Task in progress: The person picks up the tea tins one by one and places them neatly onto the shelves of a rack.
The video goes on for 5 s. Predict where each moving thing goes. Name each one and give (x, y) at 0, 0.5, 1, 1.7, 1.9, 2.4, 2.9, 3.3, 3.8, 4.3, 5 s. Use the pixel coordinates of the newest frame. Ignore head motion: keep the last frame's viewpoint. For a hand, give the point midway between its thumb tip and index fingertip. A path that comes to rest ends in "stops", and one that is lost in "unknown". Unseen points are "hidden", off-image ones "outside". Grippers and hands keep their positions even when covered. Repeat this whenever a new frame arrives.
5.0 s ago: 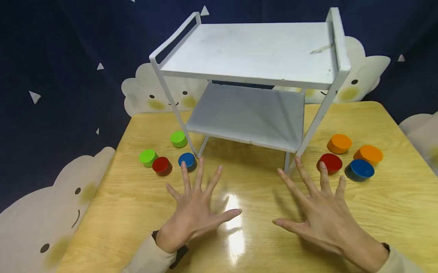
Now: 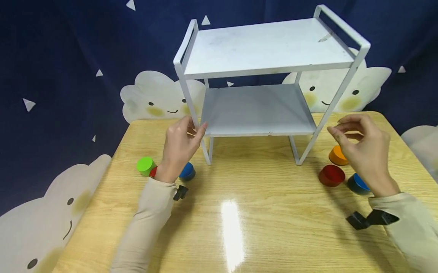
large red tea tin: (331, 176) (331, 176) (328, 176) (318, 173) (307, 168) (265, 141) (231, 122) (221, 122) stops
right hand: (336, 127) (332, 165) (326, 173) (313, 171) (302, 166) (259, 141) (225, 123) (217, 123) (215, 120) (212, 119) (218, 119)

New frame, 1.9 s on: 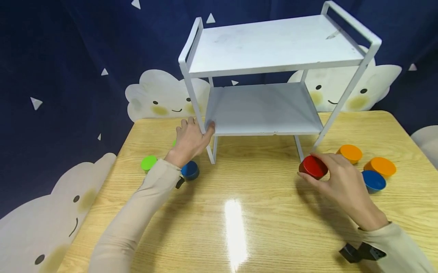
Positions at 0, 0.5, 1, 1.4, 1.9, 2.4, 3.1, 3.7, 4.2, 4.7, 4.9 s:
large red tea tin: (313, 168) (271, 140) (235, 121) (226, 121) stops
right hand: (308, 166) (264, 141) (229, 123) (221, 122) (220, 119) (216, 118) (223, 118) (264, 124) (299, 133) (340, 157) (353, 169)

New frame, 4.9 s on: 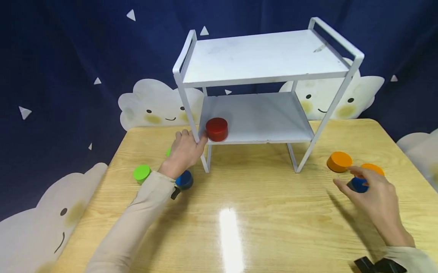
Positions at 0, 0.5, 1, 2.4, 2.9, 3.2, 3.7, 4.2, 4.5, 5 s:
large blue tea tin: (359, 186) (360, 188) (360, 187) (360, 187) (354, 184) (349, 184) (343, 177) (335, 172) (322, 164) (300, 155)
right hand: (343, 175) (359, 186) (363, 187) (366, 183) (358, 180) (352, 179) (346, 174) (336, 171) (323, 165) (300, 153)

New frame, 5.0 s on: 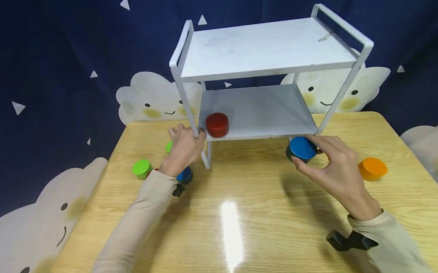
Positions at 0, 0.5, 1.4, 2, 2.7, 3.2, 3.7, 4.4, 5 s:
large blue tea tin: (301, 150) (267, 130) (246, 122) (243, 122) stops
right hand: (301, 148) (267, 130) (245, 122) (242, 122) (240, 122) (242, 121) (249, 126) (250, 124) (297, 146)

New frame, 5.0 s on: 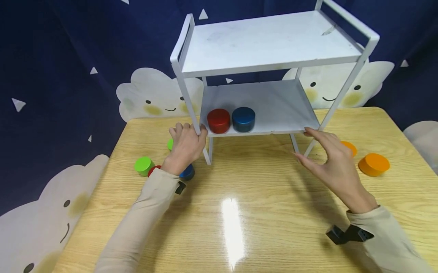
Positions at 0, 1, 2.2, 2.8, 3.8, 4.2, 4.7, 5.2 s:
large orange tea tin: (374, 165) (374, 165) (376, 166) (374, 165) (366, 161) (357, 157) (335, 154) (306, 147)
right hand: (300, 142) (384, 172) (381, 167) (379, 166) (370, 160) (359, 158) (337, 156) (308, 148)

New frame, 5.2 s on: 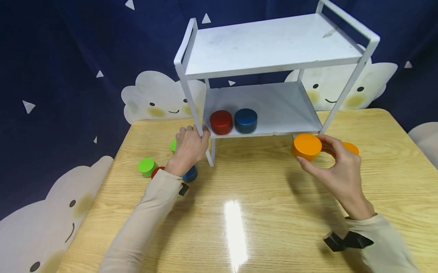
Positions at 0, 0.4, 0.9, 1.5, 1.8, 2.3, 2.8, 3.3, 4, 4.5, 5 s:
large orange tea tin: (307, 147) (294, 140) (287, 130) (276, 121) (272, 120) stops
right hand: (311, 149) (298, 143) (290, 131) (279, 123) (275, 121) (274, 119) (274, 119) (274, 120) (305, 130) (338, 142) (354, 151)

